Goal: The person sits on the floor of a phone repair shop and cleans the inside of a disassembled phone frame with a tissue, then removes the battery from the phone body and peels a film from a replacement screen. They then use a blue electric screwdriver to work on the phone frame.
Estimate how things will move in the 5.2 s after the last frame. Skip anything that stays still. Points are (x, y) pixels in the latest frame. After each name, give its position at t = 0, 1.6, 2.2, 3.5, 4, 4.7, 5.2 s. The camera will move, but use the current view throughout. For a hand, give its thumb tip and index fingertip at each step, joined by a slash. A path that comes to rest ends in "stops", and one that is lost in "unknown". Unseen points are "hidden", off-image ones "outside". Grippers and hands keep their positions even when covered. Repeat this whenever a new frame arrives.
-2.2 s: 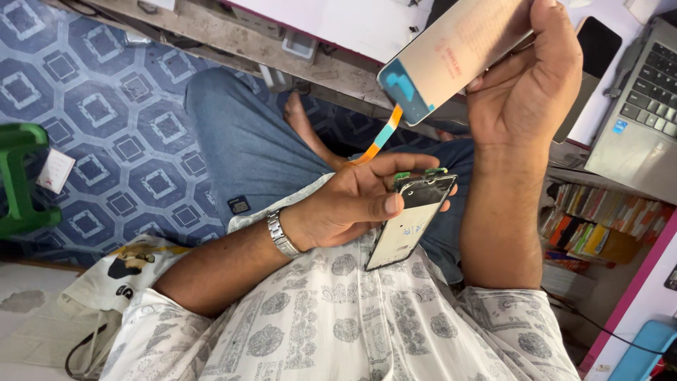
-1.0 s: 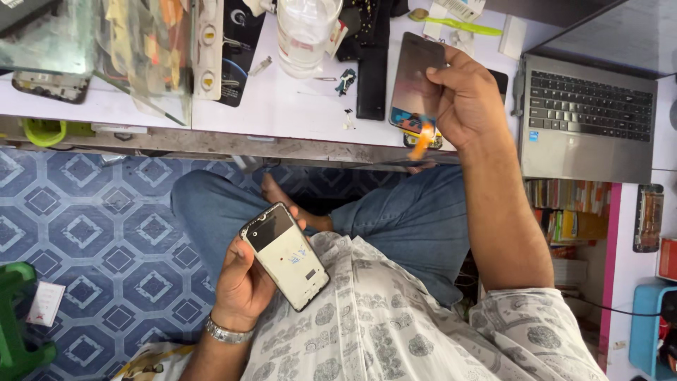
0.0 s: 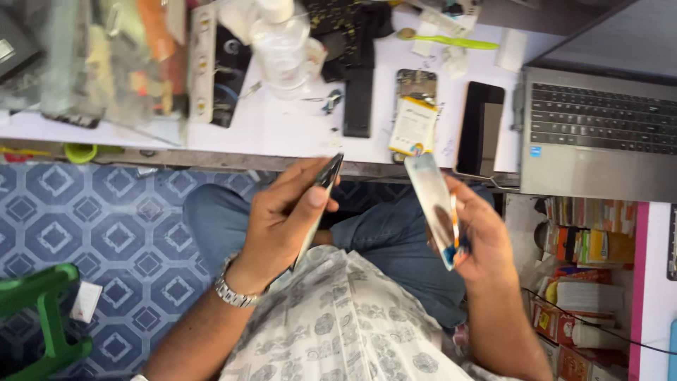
disassembled phone frame: (317, 206) (410, 113) stops
replacement screen with orange flex cable: (434, 210) (457, 251) (442, 251) (452, 252) (294, 253) (300, 244) (334, 228)
plain white sleeve: hidden outside (353, 210) hidden hidden hidden hidden
left hand: (323, 198)/(333, 170) outside (337, 179)/(345, 166) (396, 183)/(402, 139) (298, 292)/(286, 237) (183, 240)/(199, 225) (188, 321)/(190, 315)
right hand: (459, 204)/(433, 180) (486, 242)/(449, 224) (484, 299)/(442, 221) (501, 295)/(452, 232) (329, 276)/(297, 233) (301, 267)/(296, 231) (326, 243)/(320, 221)

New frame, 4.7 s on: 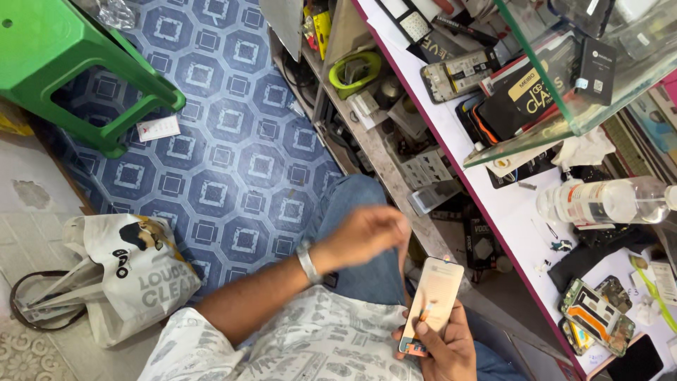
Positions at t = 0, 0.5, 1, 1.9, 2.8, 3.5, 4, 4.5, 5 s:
replacement screen with orange flex cable: (432, 306) (455, 322) (436, 296) (427, 333) (467, 365) outside outside outside (483, 355)
left hand: (407, 225)/(411, 224) (257, 246)/(258, 243) (257, 255)/(259, 252) (417, 294)/(424, 284) (509, 79)/(508, 78) (560, 76)/(550, 74) (557, 66)/(542, 66) unknown
right hand: (420, 323)/(432, 293) (440, 325)/(444, 303) (424, 298)/(420, 287) (428, 353)/(411, 312) outside/(453, 329) outside/(498, 367) outside/(491, 358) outside (478, 369)/(469, 358)

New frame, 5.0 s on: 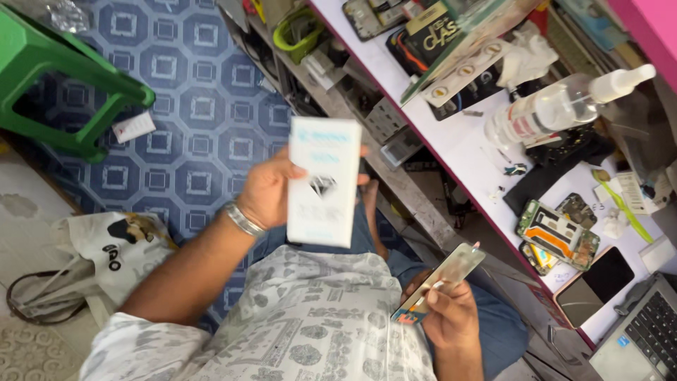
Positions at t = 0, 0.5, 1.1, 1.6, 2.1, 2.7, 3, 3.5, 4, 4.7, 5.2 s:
replacement screen with orange flex cable: (438, 284) (514, 310) outside (506, 316) (460, 314) (447, 308) (448, 314) (514, 304) (489, 327) (482, 341) (443, 314)
white sleeve with diamond logo: (323, 182) (370, 288) (343, 224) (331, 196) (340, 163) (338, 165) (335, 160) (367, 290) (370, 313) (367, 316) (365, 326)
left hand: (297, 175)/(341, 135) (371, 322)/(413, 286) outside/(461, 344) (353, 219)/(365, 204) (358, 186)/(365, 156) (359, 181)/(374, 144) (353, 173)/(349, 152) (350, 278)/(389, 273) (365, 358)/(402, 310) (361, 364)/(404, 321) (355, 372)/(398, 330)
right hand: (434, 297)/(426, 288) (499, 322)/(493, 310) outside (483, 330)/(488, 321) (448, 324)/(447, 315) (440, 315)/(445, 298) (441, 318)/(444, 305) (491, 323)/(499, 315) (492, 344)/(507, 317) (484, 354)/(499, 329) (454, 325)/(434, 300)

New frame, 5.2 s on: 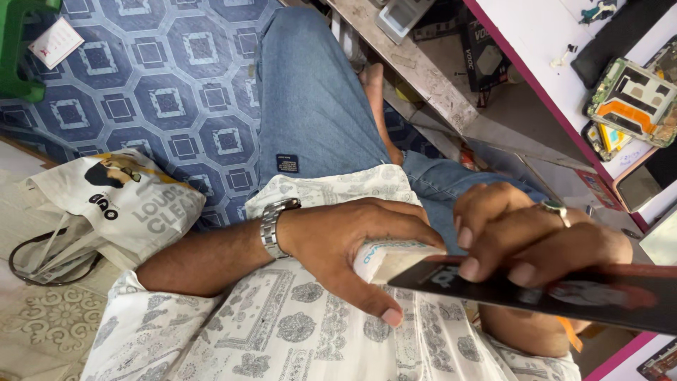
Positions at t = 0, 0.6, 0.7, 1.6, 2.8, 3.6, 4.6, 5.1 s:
replacement screen with orange flex cable: (540, 288) (421, 133) (417, 131) hidden hidden hidden hidden hidden
white sleeve with diamond logo: (394, 261) (364, 197) (366, 196) (370, 186) outside outside outside outside
left hand: (389, 320)/(435, 259) (371, 212)/(418, 185) (370, 213)/(422, 182) (379, 197)/(397, 191) (358, 146)/(354, 146) (357, 116)/(331, 134) unknown
right hand: (567, 312)/(516, 260) (448, 155)/(437, 116) (467, 138)/(457, 103) (403, 178)/(410, 160) (566, 61)/outside outside/(667, 284) outside outside

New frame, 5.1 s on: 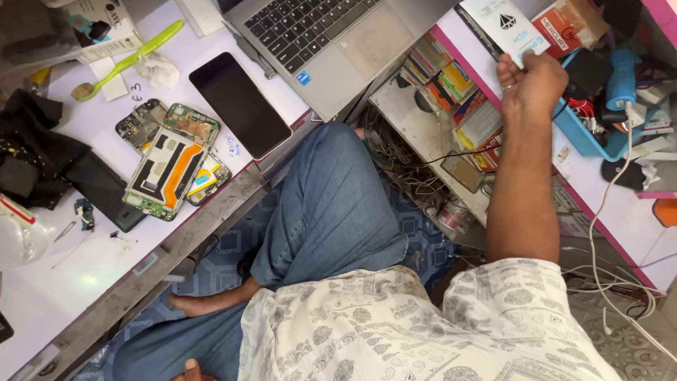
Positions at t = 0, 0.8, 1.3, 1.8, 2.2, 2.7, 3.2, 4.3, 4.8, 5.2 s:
disassembled phone frame: (171, 161) (171, 161) (171, 161) (171, 161) (177, 151) (211, 225) (233, 351) outside outside outside
right hand: (528, 41)/(525, 37) (502, 54)/(529, 21) (349, 106)/(348, 102) (223, 139)/(153, 113) (231, 133)/(161, 105) (272, 219)/(203, 171) (279, 361)/(204, 306) outside/(182, 377) (201, 378)/(174, 366) outside/(153, 360)

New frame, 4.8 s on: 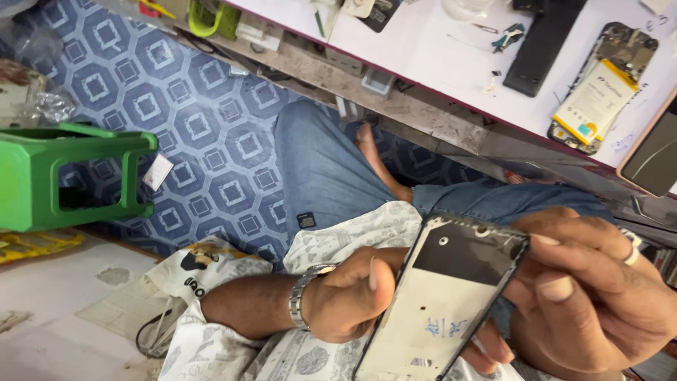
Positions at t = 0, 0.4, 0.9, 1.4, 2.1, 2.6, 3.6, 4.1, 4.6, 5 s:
disassembled phone frame: (444, 302) (451, 286) (436, 223) (459, 225) (410, 242) (394, 231) hidden hidden hidden (362, 221)
blue electric screwdriver: hidden hidden hidden hidden hidden hidden hidden outside outside (595, 284)
left hand: (377, 266)/(482, 292) (398, 242)/(443, 294) (355, 202)/(469, 214) (349, 236)/(443, 224) (316, 287)/(416, 262) (345, 274)/(447, 244) unknown
right hand: (550, 271)/(547, 240) (581, 289)/(561, 223) (514, 320)/(518, 261) (446, 336)/(437, 316) (447, 329)/(430, 318) (461, 314)/(452, 312) outside outside outside (559, 293)/(575, 265)

